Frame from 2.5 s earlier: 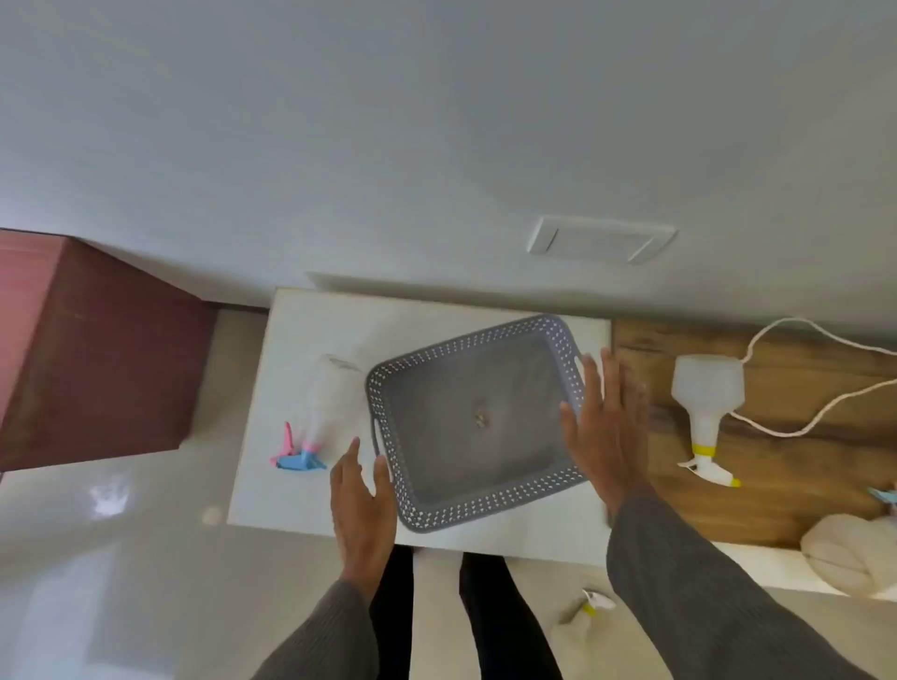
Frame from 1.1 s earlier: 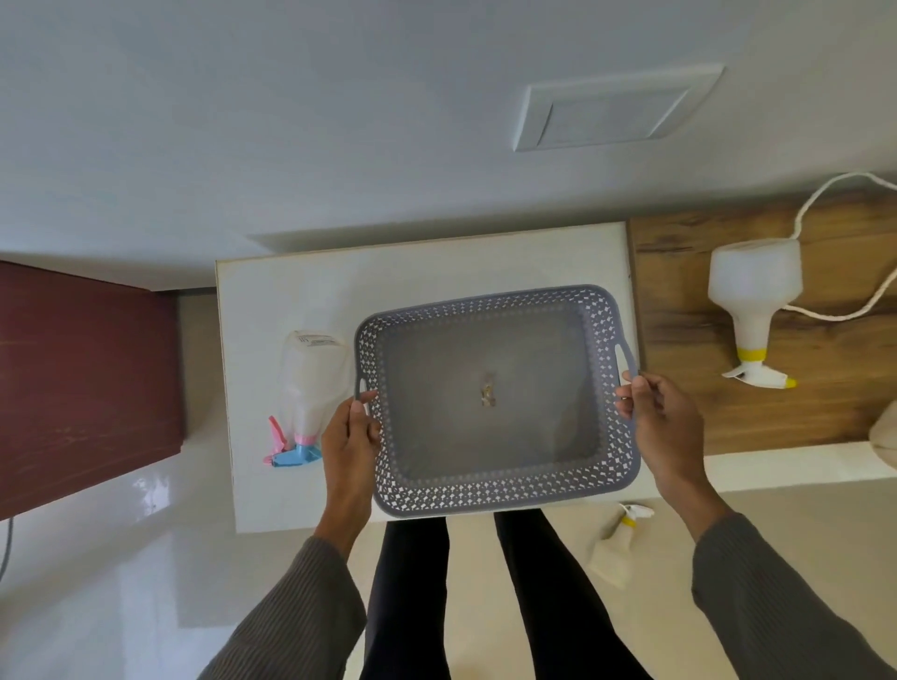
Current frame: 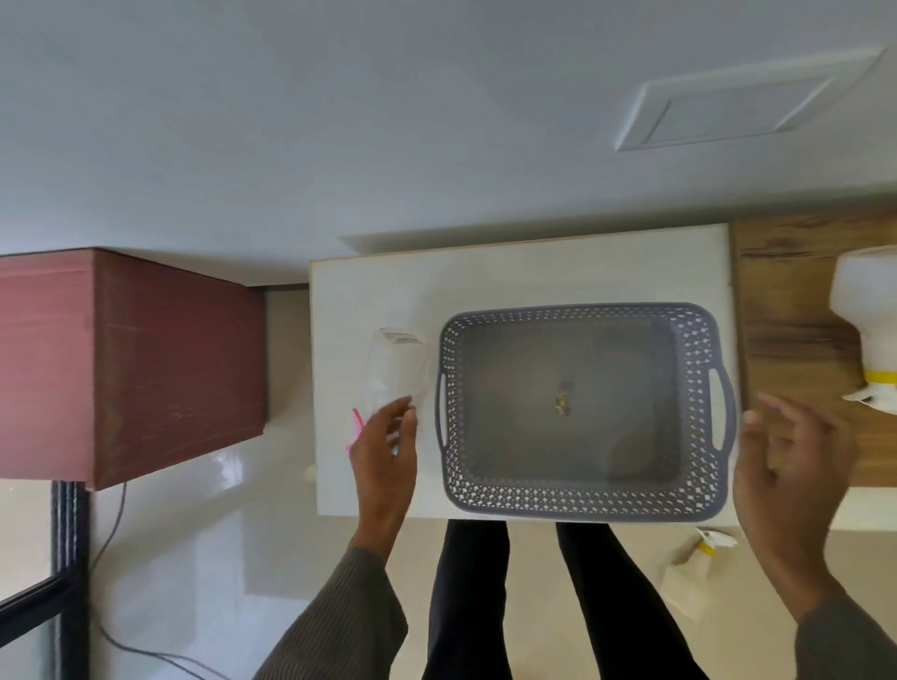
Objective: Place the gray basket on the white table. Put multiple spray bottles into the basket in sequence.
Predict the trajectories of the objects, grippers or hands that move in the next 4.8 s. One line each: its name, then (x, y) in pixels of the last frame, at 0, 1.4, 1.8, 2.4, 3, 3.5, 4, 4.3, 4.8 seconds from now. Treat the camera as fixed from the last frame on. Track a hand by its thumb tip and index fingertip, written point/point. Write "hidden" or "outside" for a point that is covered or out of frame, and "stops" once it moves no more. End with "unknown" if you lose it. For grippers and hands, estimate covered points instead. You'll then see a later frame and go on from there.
spray bottle with blue head and pink collar: (391, 387) (468, 397) (509, 370) (495, 366) (495, 364) (484, 364) stops
spray bottle with white head and yellow nozzle: (873, 315) (873, 315) (873, 315) (873, 315) (873, 315) (873, 315) (873, 315) (894, 309) outside
left hand: (409, 411)/(408, 395) (487, 460)/(391, 419) (530, 407)/(476, 350) (496, 389)/(470, 347) (493, 388)/(467, 339) (477, 329)/(462, 283) outside outside (896, 337)/outside
right hand: (750, 417)/(755, 400) (479, 320)/(465, 342) (486, 370)/(506, 346) (476, 377)/(490, 355) (472, 379)/(498, 340) (663, 411)/(705, 374) (889, 420)/outside (873, 424)/outside outside

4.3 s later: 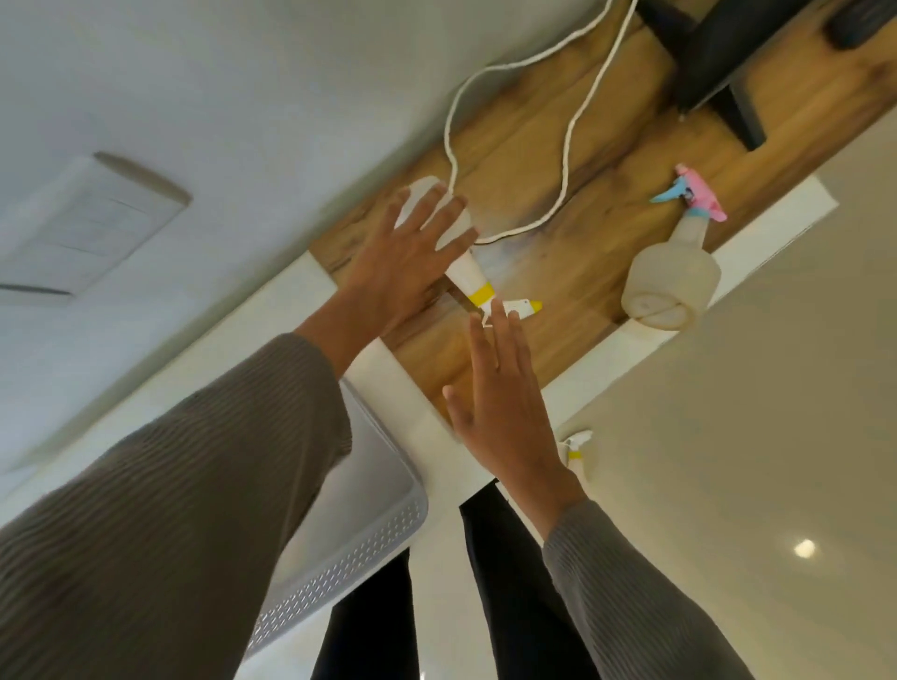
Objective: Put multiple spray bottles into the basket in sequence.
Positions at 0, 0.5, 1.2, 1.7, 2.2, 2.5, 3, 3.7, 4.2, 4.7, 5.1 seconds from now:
spray bottle with white head and yellow nozzle: (451, 248) (406, 245) (248, 466) stops
spray bottle with pink head and blue collar: (677, 269) (677, 269) (677, 269) (677, 269) (677, 269) (677, 269) (677, 269) (677, 269) (632, 259) (422, 395) (330, 429)
left hand: (436, 250)/(473, 217) (402, 307)/(361, 217) (273, 490)/(206, 467) (263, 483)/(205, 459) (271, 485)/(213, 463) (268, 536)/(196, 513) (454, 490)/(451, 457) (725, 299)/(701, 233) (681, 295)/(617, 238) (423, 468)/(349, 416) (332, 478)/(257, 450)
right hand: (447, 378)/(475, 314) (428, 327)/(462, 286) (191, 510)/(193, 464) (189, 513)/(194, 477) (200, 520)/(207, 464) (226, 515)/(229, 451) (503, 421)/(527, 377) (732, 277)/(761, 226) (716, 244)/(710, 239) (377, 377)/(384, 344) (270, 497)/(277, 446)

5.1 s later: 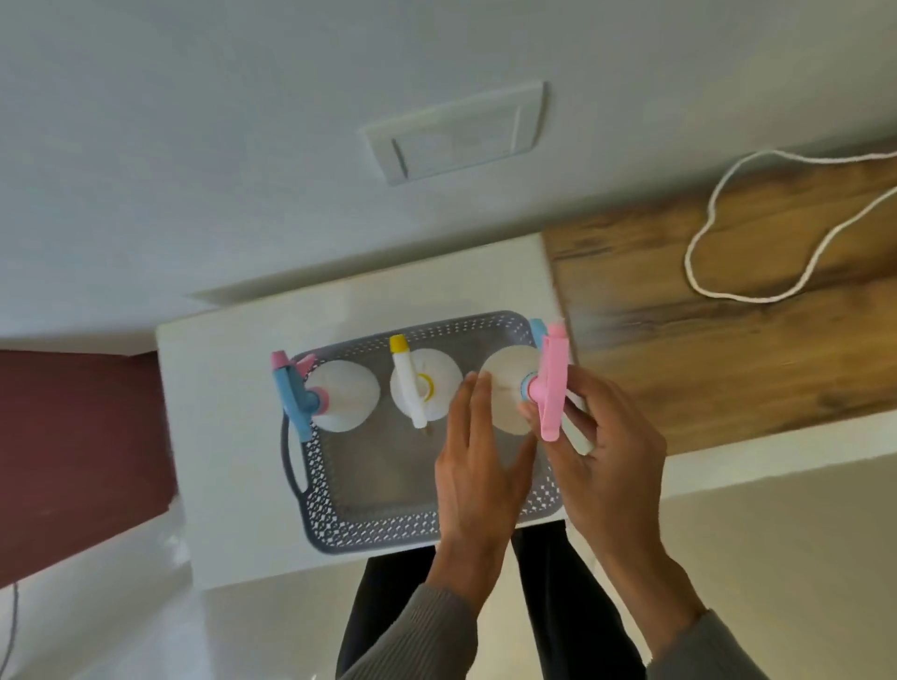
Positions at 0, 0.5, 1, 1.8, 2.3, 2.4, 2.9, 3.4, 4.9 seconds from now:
spray bottle with pink head and blue collar: (521, 388) (507, 380) (500, 375) stops
spray bottle with white head and yellow collar: (625, 554) (625, 554) (625, 554) (625, 554) (625, 554) (625, 554) (625, 554) (625, 554) (321, 561)
left hand: (539, 429)/(485, 373) (514, 411)/(472, 362) (500, 404)/(466, 359) (507, 423)/(467, 372) (584, 549)/(589, 506) (636, 579)/(645, 535) (656, 632)/(677, 584) (606, 563)/(612, 530) (357, 592)/(306, 516)
right hand: (525, 414)/(547, 375) (495, 398)/(515, 364) (490, 393)/(505, 361) (495, 408)/(518, 362) (622, 526)/(630, 488) (656, 578)/(659, 546) (648, 616)/(683, 605) (603, 556)/(626, 539) (287, 620)/(307, 580)

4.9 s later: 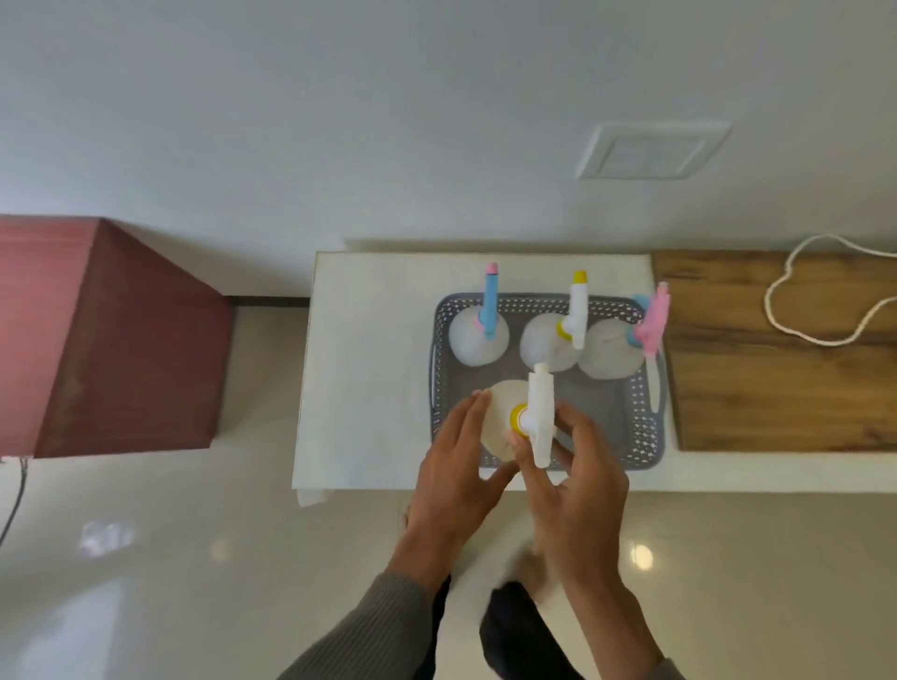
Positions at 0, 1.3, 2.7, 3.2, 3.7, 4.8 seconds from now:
spray bottle with white head and yellow collar: (514, 418) (482, 407) stops
spray bottle with white head and green collar: (334, 471) (334, 471) (334, 471) (300, 514) (214, 599) (556, 419)
left hand: (521, 462)/(487, 394) (459, 454)/(437, 404) (308, 516)/(307, 468) (287, 538)/(265, 514) (196, 666)/(168, 595) (571, 456)/(554, 400)
right hand: (514, 434)/(541, 402) (486, 449)/(522, 405) (327, 527)/(320, 483) (305, 528)/(317, 490) (148, 582)/(170, 544) (582, 429)/(591, 403)

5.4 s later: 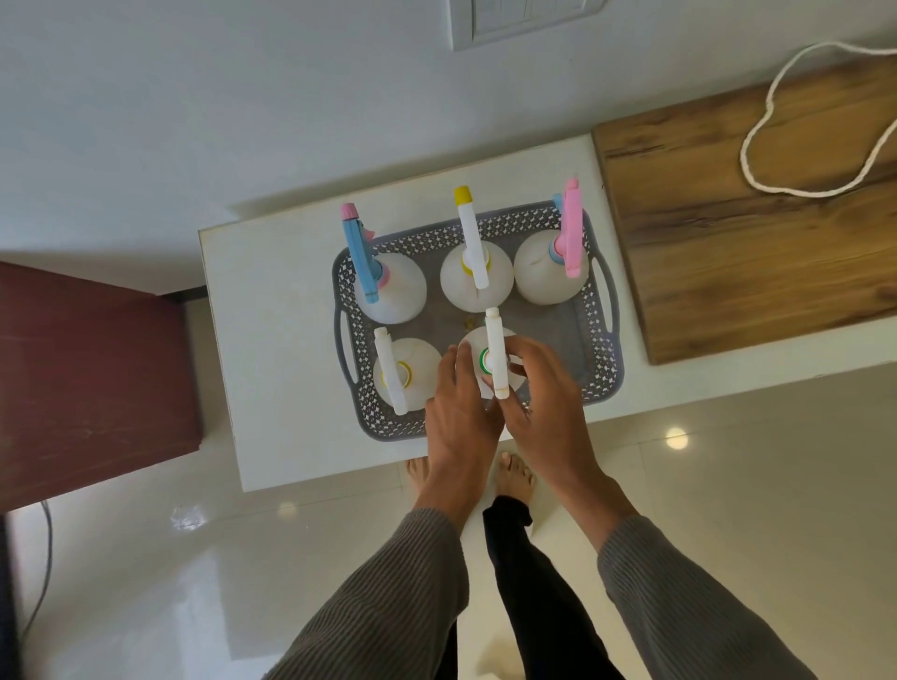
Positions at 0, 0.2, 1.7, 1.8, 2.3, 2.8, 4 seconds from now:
spray bottle with yellow trigger and blue nozzle: hidden hidden outside outside outside outside (630, 387)
left hand: (497, 391)/(468, 344) (493, 392)/(466, 347) outside outside outside outside (635, 429)/(583, 352)
right hand: (488, 376)/(498, 344) (486, 379)/(494, 342) outside outside outside outside (646, 411)/(667, 370)

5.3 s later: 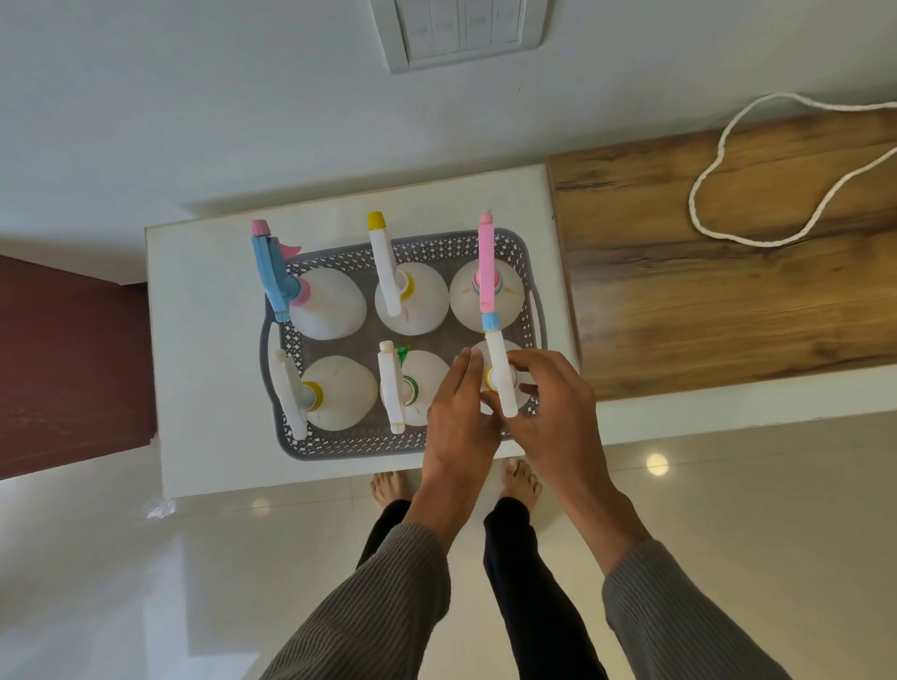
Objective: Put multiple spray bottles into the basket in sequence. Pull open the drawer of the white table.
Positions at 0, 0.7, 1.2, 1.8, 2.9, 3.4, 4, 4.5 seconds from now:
white drawer: hidden hidden (332, 500) (337, 494) (372, 503) (381, 554) (395, 614) (395, 607)
left hand: (504, 414)/(488, 357) (334, 541)/(329, 511) (189, 480)/(151, 469) (175, 490)/(167, 487) (365, 585)/(337, 526) (380, 678)/(350, 611) outside outside
right hand: (484, 395)/(506, 356) (460, 503)/(480, 456) (375, 539)/(388, 492) (375, 524)/(403, 474) (395, 579)/(422, 519) (408, 676)/(433, 611) outside outside

